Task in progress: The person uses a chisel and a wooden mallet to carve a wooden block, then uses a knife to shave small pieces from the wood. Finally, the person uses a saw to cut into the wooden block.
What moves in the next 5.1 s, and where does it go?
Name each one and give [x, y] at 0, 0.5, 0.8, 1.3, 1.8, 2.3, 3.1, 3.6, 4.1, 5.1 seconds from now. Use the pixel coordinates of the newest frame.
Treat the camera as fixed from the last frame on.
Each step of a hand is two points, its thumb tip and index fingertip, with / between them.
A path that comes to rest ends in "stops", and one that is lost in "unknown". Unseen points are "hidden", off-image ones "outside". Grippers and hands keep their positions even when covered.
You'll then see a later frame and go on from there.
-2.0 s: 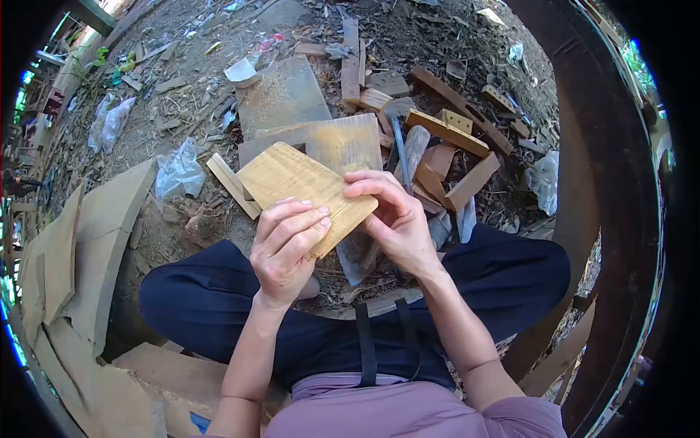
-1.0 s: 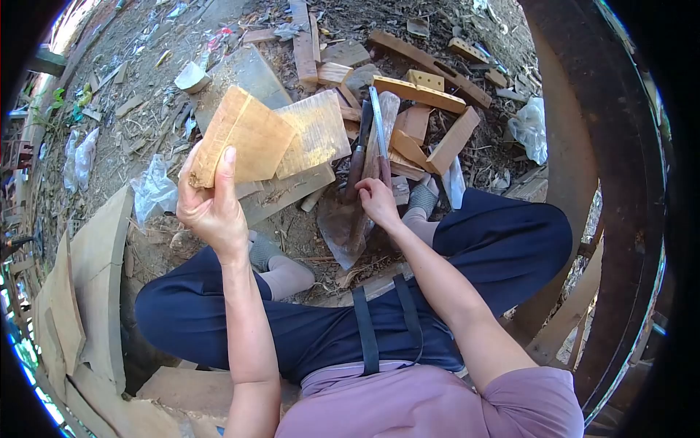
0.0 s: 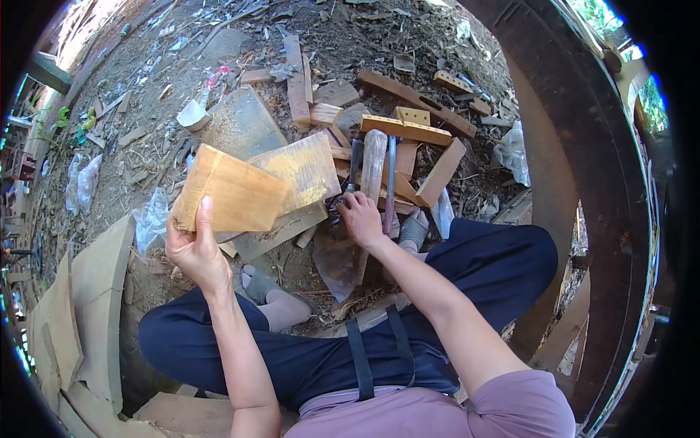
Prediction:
light wooden block: [232, 192] [270, 206] [273, 196] [274, 208] [257, 196] [251, 191] [246, 195] [239, 203] stops
wide chisel with brown wooden handle: [352, 181] [354, 188] [364, 196] [398, 115] [365, 142] [337, 154] [306, 141] [278, 120] [268, 133] [280, 134]
long wooden club mallet: [370, 192] [370, 192] [370, 192] [370, 192] [370, 192] [370, 192] [370, 192] [370, 192] [370, 207] [328, 134]
left hand: [200, 201]/[190, 191] [241, 166]/[213, 152] [264, 144]/[239, 121] [277, 169]/[237, 147] [290, 208]/[304, 151] [273, 194]/[288, 145] [285, 195]/[290, 140] [302, 141]/[300, 121] [283, 99]/[280, 117] [306, 114]/[296, 133]
right hand: [343, 215]/[338, 209] [351, 221]/[343, 213] [366, 217]/[352, 209] [383, 124]/[390, 103] [365, 167]/[344, 138] [332, 181]/[317, 156] [288, 172]/[278, 150] [358, 157]/[366, 142] [364, 209]/[367, 211] [331, 170]/[350, 83]

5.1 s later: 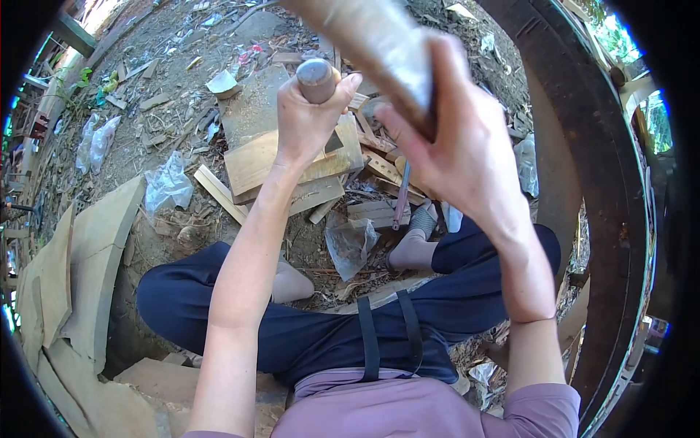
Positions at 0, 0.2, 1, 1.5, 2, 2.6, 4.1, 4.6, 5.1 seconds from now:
wide chisel with brown wooden handle: [322, 99] [316, 99] [281, 107] [279, 101] [284, 99] [289, 93] [299, 88] [294, 89] [286, 78]
long wooden club mallet: [399, 71] [347, 107] [378, 123] [409, 147] [402, 153] [399, 153] [211, 115] [338, 62] [330, 33]
left hand: [355, 79]/[344, 94] [351, 80]/[341, 95] [271, 58]/[270, 68] [260, 51]/[258, 67] [275, 50]/[268, 63] [294, 45]/[291, 61] [320, 59]/[311, 65] [310, 54]/[306, 64] [307, 52]/[302, 63]
right hand: [387, 111]/[413, 47] [391, 109]/[401, 27] [375, 160]/[392, 99] [398, 184]/[411, 154] [393, 189]/[405, 159] [392, 188]/[404, 158] [366, 98]/[367, 33] [345, 78]/outside [344, 63]/outside

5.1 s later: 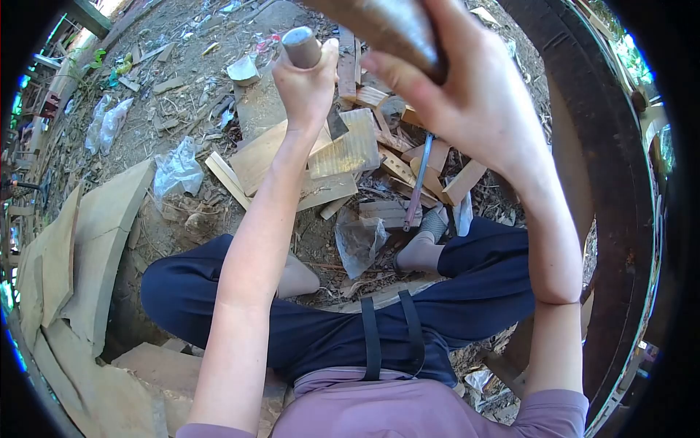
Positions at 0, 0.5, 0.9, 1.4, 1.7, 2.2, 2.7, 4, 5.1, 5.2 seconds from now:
wide chisel with brown wooden handle: [308, 71] [315, 92] [299, 97] [304, 84] [309, 88] [313, 87] [312, 77] [317, 86] [320, 78] [322, 83]
long wooden club mallet: [410, 44] [428, 74] [410, 125] [429, 136] [423, 141] [422, 141] [479, 89] [415, 63] [457, 55] [387, 61]
left hand: [333, 46]/[326, 57] [328, 63]/[322, 70] [304, 55]/[299, 64] [299, 33]/[289, 47] [303, 36]/[302, 54] [315, 38]/[309, 51] [336, 46]/[328, 56] [334, 51]/[331, 58] [328, 57]/[330, 60] [338, 45]/[330, 53]
right hand: [377, 64]/outside [384, 93]/[410, 14] [407, 168]/[425, 120] [424, 170]/[441, 128] [420, 175]/[434, 130] [420, 178]/[434, 132] [460, 42]/outside [428, 97]/[406, 30] [380, 59]/outside [400, 92]/[400, 35]

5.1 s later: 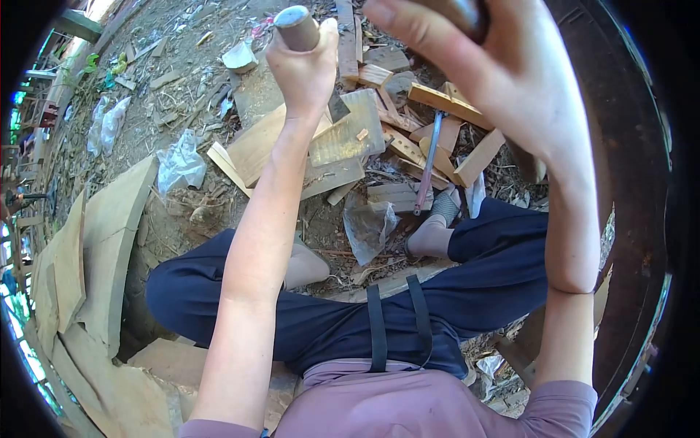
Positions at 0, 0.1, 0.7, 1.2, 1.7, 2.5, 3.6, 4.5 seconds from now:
wide chisel with brown wooden handle: [312, 60] [313, 66] [307, 60] [313, 71] [271, 118] [281, 84] [292, 70] [298, 60]
long wooden club mallet: [465, 27] [382, 38] [431, 15] [419, 76] [433, 99] [436, 108] [437, 110] [466, 77]
left hand: [319, 37]/[321, 40] [327, 24]/[320, 33] [329, 25]/[319, 38] [323, 44]/[321, 48] [237, 92]/[234, 104] [230, 49]/[235, 61] [277, 13]/[277, 29] [303, 10]/[296, 32]
right hand: [364, 36]/outside [399, 73]/[395, 8] [409, 56]/outside [414, 111]/[418, 39] [429, 132]/[436, 75] [428, 137]/[437, 82] [431, 138]/[438, 84] [440, 104]/[449, 22]

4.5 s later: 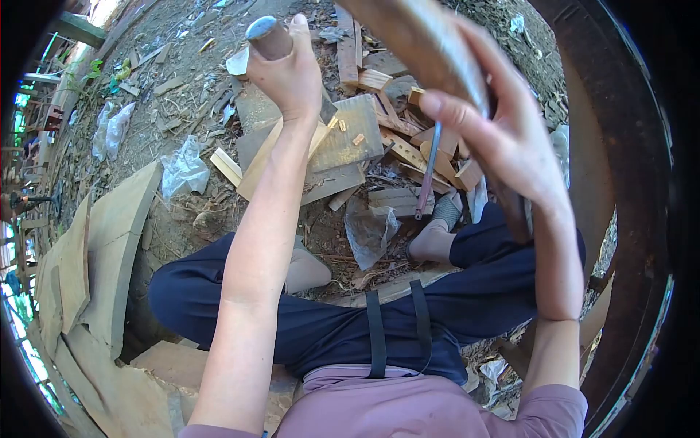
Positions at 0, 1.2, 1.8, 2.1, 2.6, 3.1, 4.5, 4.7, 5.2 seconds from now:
wide chisel with brown wooden handle: [293, 68] [285, 67] [291, 69] [291, 71] [292, 87] [291, 87] [302, 84] [305, 78] [309, 81]
long wooden club mallet: [454, 79] [446, 84] [452, 90] [453, 90] [451, 94] [450, 100] [380, 52] [469, 2] [360, 13]
left hand: [296, 18]/[290, 40] [281, 15]/[283, 32] [283, 20]/[278, 37] [281, 21]/[278, 38] [292, 35]/[283, 51] [291, 34]/[282, 48] [312, 44]/[304, 43] [319, 44]/[312, 54] [331, 47]/[324, 56]
right hand: [427, 107]/[437, 24] [429, 122]/[436, 48] [444, 122]/[450, 58] [442, 121]/[448, 57] [441, 123]/[447, 62] [438, 126]/[445, 67] [383, 97]/[365, 9] [365, 43]/outside [367, 72]/outside

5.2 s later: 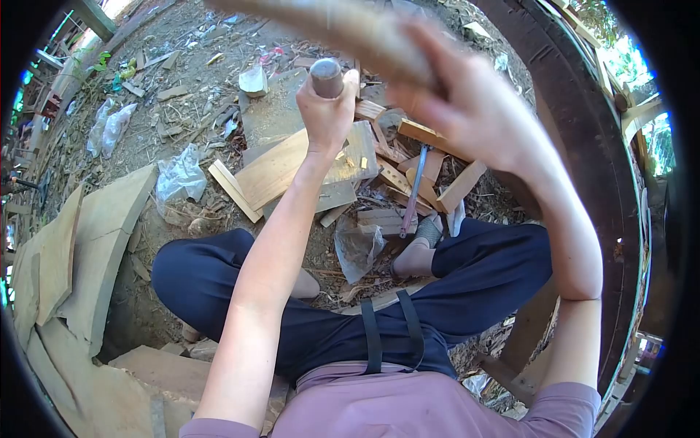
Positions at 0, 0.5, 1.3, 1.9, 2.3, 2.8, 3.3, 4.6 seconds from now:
wide chisel with brown wooden handle: [331, 101] [329, 105] [331, 102] [336, 96] [338, 104] [326, 102] [305, 134] [304, 111]
long wooden club mallet: [399, 57] [400, 87] [395, 86] [415, 87] [403, 97] [420, 109] [388, 178] [391, 178]
left hand: [353, 76]/[346, 83] [349, 70]/[344, 78] [346, 65]/[343, 65] [347, 74]/[348, 74] [361, 73]/[357, 73] [342, 70]/[335, 72] [312, 106]/[303, 116] [299, 71]/[298, 82]
right hand: [399, 96]/[394, 27] [408, 120]/[399, 56] [405, 120]/[395, 59] [399, 111]/[410, 29] [408, 132]/[403, 65] [403, 138]/[405, 73] [378, 183]/[386, 151] [379, 180]/[385, 151]

